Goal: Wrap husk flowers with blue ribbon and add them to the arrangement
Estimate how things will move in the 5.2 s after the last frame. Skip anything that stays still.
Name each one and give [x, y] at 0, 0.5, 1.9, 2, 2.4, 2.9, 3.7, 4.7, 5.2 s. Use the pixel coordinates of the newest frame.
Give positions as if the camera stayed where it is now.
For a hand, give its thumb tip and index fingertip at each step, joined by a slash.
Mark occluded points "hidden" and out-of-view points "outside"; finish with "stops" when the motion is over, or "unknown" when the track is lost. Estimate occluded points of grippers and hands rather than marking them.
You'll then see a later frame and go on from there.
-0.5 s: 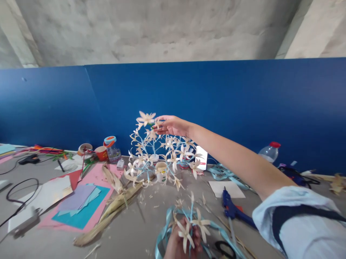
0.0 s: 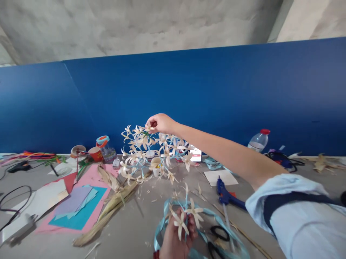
husk flower sprig with green stem: [147, 134] [149, 118] [150, 125] [153, 125] [149, 137] [146, 138] [149, 138] [148, 143] hidden
right hand: [149, 133]/[148, 129] [150, 125]/[152, 122] [154, 118]/[145, 111] [155, 116]/[144, 109] [153, 131]/[142, 128] [145, 132]/[135, 131] [150, 133]/[140, 132] [150, 142]/[139, 140] [197, 135]/[195, 141]

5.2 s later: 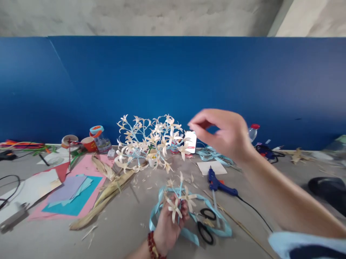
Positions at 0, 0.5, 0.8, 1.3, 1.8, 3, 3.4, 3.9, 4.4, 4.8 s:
husk flower sprig with blue-wrapped stems: [179, 199] [186, 202] [189, 202] [189, 203] [191, 205] [194, 205] [194, 206] [195, 204] [197, 204] [198, 204]
left hand: [178, 199]/[179, 202] [187, 204]/[182, 200] [189, 201]/[185, 199] [191, 205]/[187, 201] [195, 206]/[190, 204] [198, 205]/[192, 206] [198, 207]/[192, 206] [195, 206]/[191, 204] [194, 207]/[192, 206] [196, 210]/[192, 211]
right hand: [195, 126]/[193, 131] [205, 195]/[203, 200] [201, 196]/[202, 203] [207, 192]/[206, 197] [198, 200]/[198, 201] [196, 202]/[197, 201] [197, 203]/[198, 201] [200, 200]/[201, 199] [200, 199]/[198, 202] [200, 199]/[201, 204]

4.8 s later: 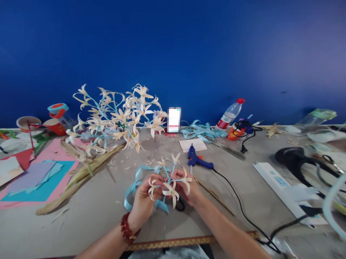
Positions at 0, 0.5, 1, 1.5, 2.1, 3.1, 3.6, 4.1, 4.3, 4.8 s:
husk flower sprig with blue-wrapped stems: [169, 181] [167, 179] [166, 184] [165, 183] [165, 182] [145, 171] [79, 176] [108, 179] [122, 177] [158, 178]
left hand: [165, 187]/[162, 188] [164, 186]/[162, 184] [165, 187]/[162, 182] [166, 187]/[161, 184] [164, 186]/[161, 185] [149, 184]/[147, 177] [90, 193]/[81, 177] [113, 185]/[111, 178] [129, 185]/[128, 180] [126, 178]/[132, 165]
right hand: [171, 176]/[173, 180] [172, 177]/[171, 176] [170, 182]/[171, 180] [171, 184]/[172, 182] [170, 184]/[171, 183] [165, 187]/[164, 187] [166, 186]/[170, 189] [167, 189]/[172, 189] [160, 194]/[168, 191] unknown

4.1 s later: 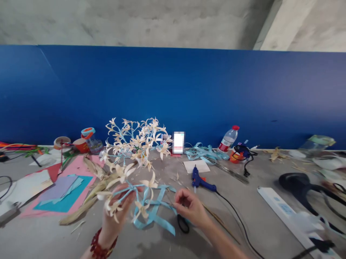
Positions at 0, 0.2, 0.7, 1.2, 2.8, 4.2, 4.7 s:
husk flower sprig with green stem: hidden hidden hidden hidden [108, 179] [144, 178] [144, 178]
husk flower sprig with blue-wrapped stems: [130, 189] [141, 188] [166, 191] [189, 194] [190, 157] [194, 153] [193, 152]
left hand: [134, 194]/[132, 189] [145, 194]/[145, 191] [144, 189]/[149, 179] [141, 136]/[140, 135] [101, 170]/[99, 172] unknown

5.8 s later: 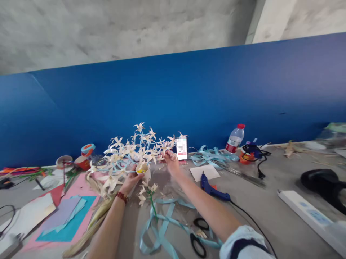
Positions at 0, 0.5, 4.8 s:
husk flower sprig with blue-wrapped stems: [169, 146] [163, 152] hidden
left hand: [144, 173]/[144, 166] [143, 174]/[144, 167] [136, 182]/[134, 177]
right hand: [162, 153]/[162, 156] [161, 157]/[160, 158] [152, 207]/[155, 204]

